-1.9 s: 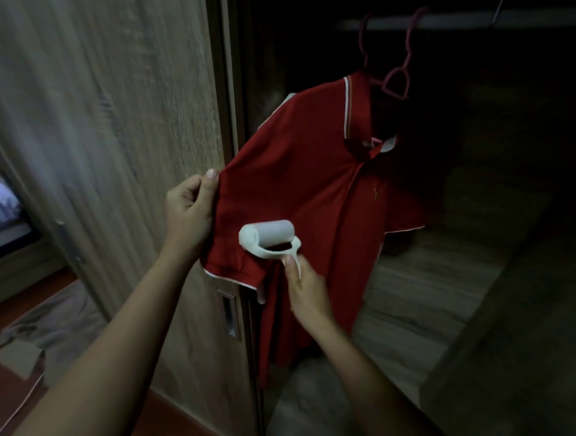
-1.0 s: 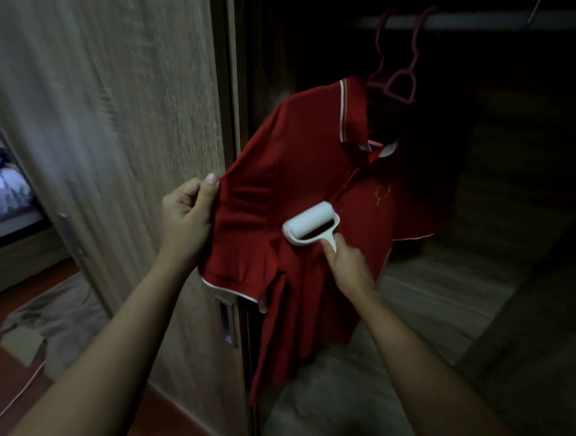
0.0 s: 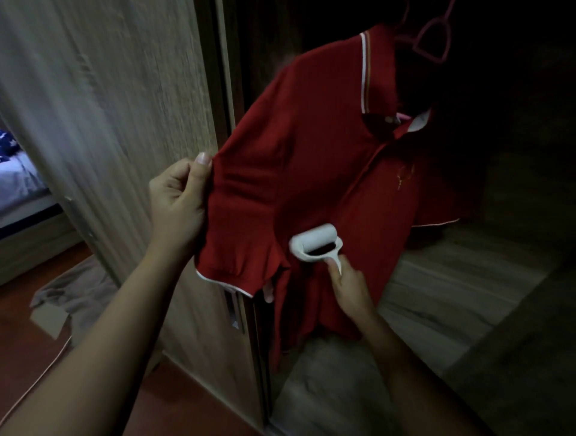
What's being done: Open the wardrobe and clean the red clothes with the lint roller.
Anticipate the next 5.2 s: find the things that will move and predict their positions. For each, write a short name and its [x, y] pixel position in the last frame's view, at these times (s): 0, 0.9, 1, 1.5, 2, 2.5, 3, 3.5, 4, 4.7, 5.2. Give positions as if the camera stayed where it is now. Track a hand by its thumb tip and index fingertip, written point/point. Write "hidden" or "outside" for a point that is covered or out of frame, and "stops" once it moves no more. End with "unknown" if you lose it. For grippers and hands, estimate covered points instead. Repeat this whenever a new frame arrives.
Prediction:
white lint roller: [316, 244] [354, 219] [367, 221] [377, 225] [388, 197] [367, 210] [329, 294] [346, 238] [322, 248] [298, 330] [361, 237]
red polo shirt with white trim: [320, 189] [311, 192] [311, 192] [313, 203] [311, 199] [314, 194] [319, 194] [316, 191] [323, 189] [324, 193] [373, 199]
left hand: [203, 155]/[207, 191] [205, 154]/[205, 195] [205, 154]/[206, 195] [202, 159]/[207, 196] [206, 152]/[207, 192] [202, 156]/[206, 193] [203, 155]/[208, 191] [204, 153]/[206, 194] [202, 153]/[202, 190] [203, 152]/[200, 188] [337, 217]/[327, 215]
right hand: [330, 261]/[330, 266] [368, 231]/[369, 232] [375, 231]/[377, 229] [386, 227]/[391, 231] [389, 206]/[395, 209] [378, 217]/[364, 228] [341, 290]/[337, 301] [350, 259]/[344, 264] [332, 264]/[330, 278] [307, 328]/[308, 332] [372, 255]/[369, 266]

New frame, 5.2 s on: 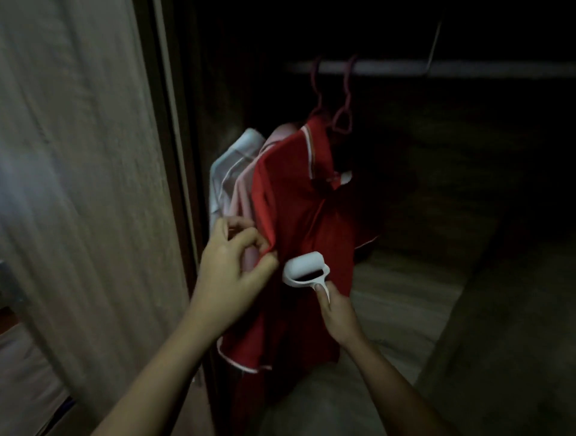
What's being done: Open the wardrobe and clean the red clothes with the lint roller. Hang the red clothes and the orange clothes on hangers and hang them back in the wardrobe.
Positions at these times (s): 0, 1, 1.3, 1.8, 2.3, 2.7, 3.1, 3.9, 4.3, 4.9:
white lint roller: [306, 271] [420, 226] [432, 260] outside hidden hidden hidden hidden hidden hidden
red polo shirt with white trim: [301, 238] [341, 268] [354, 306] [359, 211] stops
left hand: [273, 255]/[267, 253] [370, 184]/[354, 149] [382, 234]/[349, 192] outside/[454, 428] unknown
right hand: [317, 285]/[316, 295] [432, 248]/[428, 267] [448, 286]/[440, 303] outside unknown

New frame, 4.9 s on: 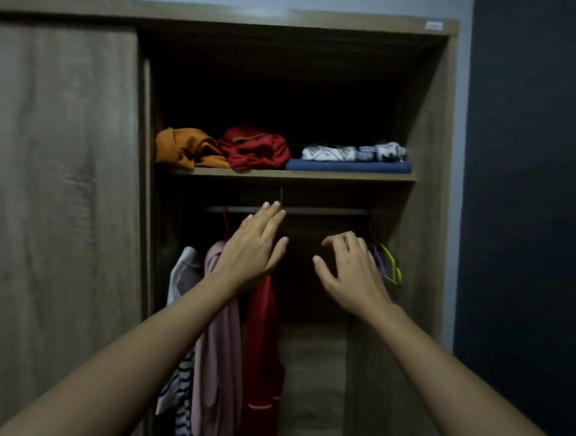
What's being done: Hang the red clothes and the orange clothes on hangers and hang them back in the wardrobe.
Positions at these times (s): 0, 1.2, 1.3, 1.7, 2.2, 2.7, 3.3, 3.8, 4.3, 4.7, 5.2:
red polo shirt with orange trim: [255, 150] [237, 152] [238, 150] [267, 130] [308, 166] [345, 291] [323, 365] [358, 380] [344, 396] [327, 385] [341, 410]
left hand: [282, 235]/[274, 211] [217, 165]/[212, 143] [218, 165]/[215, 146] [218, 165]/[210, 151] [293, 124]/[293, 94] [345, 210]/[346, 204] [333, 268]/[325, 271] [344, 261]/[335, 266] [327, 216]/[314, 213] [281, 267]/[298, 260] [282, 288]/[291, 275]
right hand: [315, 254]/[322, 241] [245, 163]/[235, 129] [248, 159]/[236, 127] [284, 124]/[264, 88] [343, 162]/[323, 134] [368, 233]/[362, 204] [351, 268]/[347, 252] [371, 239]/[370, 215] [387, 298]/[381, 276] [441, 289]/[432, 301] [425, 305]/[394, 295]

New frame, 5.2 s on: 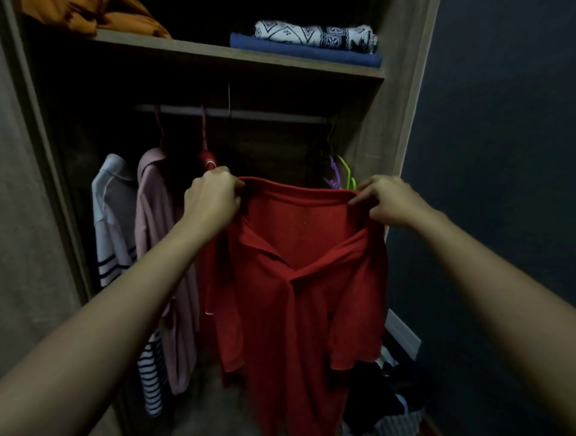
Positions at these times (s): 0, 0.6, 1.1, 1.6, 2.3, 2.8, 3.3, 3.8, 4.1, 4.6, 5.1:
red polo shirt with orange trim: [297, 301] [360, 283] [358, 267] [362, 259] [354, 276] [345, 283] [297, 298] [311, 317] [310, 357] [252, 356] [229, 351]
purple plastic hanger: [334, 173] [334, 173] [336, 175] [316, 174] [278, 173] [252, 227] [266, 226] [255, 218] [283, 265] [275, 241] [260, 234]
left hand: [235, 195]/[244, 182] [307, 187]/[302, 185] [339, 159]/[327, 163] [322, 151]/[316, 154] [278, 193]/[276, 195] [196, 268]/[195, 283] [215, 247]/[212, 253] [269, 329]/[260, 290] [198, 336]/[208, 301] [206, 256]/[202, 248] [174, 239]/[177, 243]
right hand: [379, 206]/[351, 199] [367, 199]/[365, 188] [366, 197]/[364, 185] [365, 197]/[362, 183] [366, 196]/[366, 185] [353, 199]/[352, 180] [286, 198]/[292, 192] [283, 190]/[296, 189] [310, 246]/[321, 242] [301, 223]/[311, 231] [328, 227]/[319, 225]

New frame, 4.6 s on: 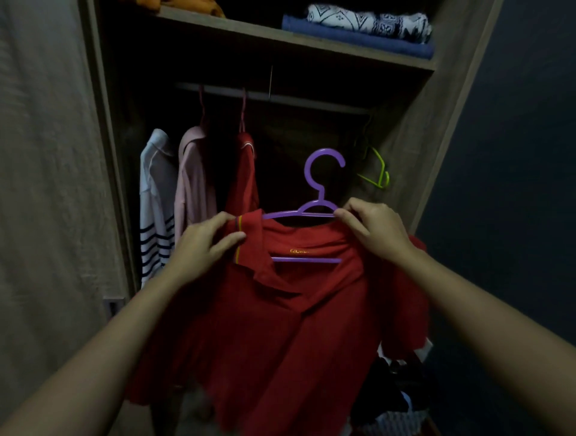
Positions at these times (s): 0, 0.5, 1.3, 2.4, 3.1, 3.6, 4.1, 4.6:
red polo shirt with white trim: [244, 184] [244, 184] [244, 184] [252, 202] [256, 135] stops
red polo shirt with orange trim: [284, 328] [263, 320] [291, 301] [297, 195] [296, 140] stops
purple plastic hanger: [311, 225] [297, 217] [328, 173] [297, 120] hidden hidden hidden hidden
orange T-shirt: [184, 6] [184, 6] [184, 6] [184, 6] [184, 6] outside outside [238, 105]
left hand: [245, 232]/[241, 225] [219, 212]/[222, 217] [285, 179]/[275, 189] [257, 158]/[245, 131] outside outside [222, 2]/outside [236, 103]/[236, 95]
right hand: [337, 210]/[344, 219] [361, 217]/[351, 214] [296, 178]/[303, 182] [293, 148]/[288, 139] [292, 34]/[298, 4] [277, 27]/outside [273, 33]/outside [281, 105]/[275, 108]

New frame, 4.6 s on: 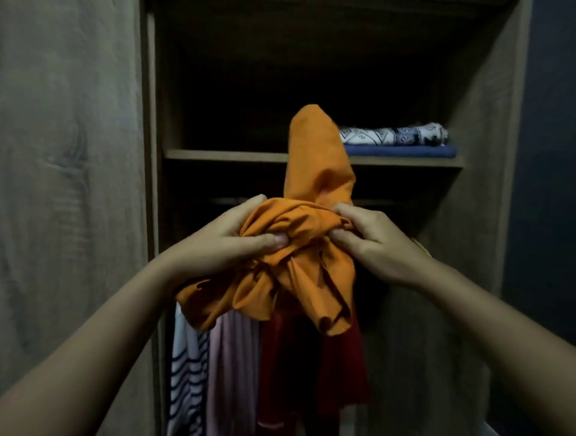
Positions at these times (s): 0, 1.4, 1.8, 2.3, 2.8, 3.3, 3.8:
orange T-shirt: [292, 247] outside outside outside outside outside outside
left hand: [288, 242]/[284, 228] [352, 318]/[357, 334] [326, 314]/[318, 338] [327, 332]/[315, 319] [320, 301]/[320, 318] [247, 272]/[251, 293] [243, 333]/[258, 331]
right hand: [331, 233]/[323, 235] [374, 260]/[368, 274] [389, 247]/[385, 261] [350, 286]/[355, 292] [341, 363]/[332, 324] [412, 387]/[404, 366] [420, 357]/[392, 356]

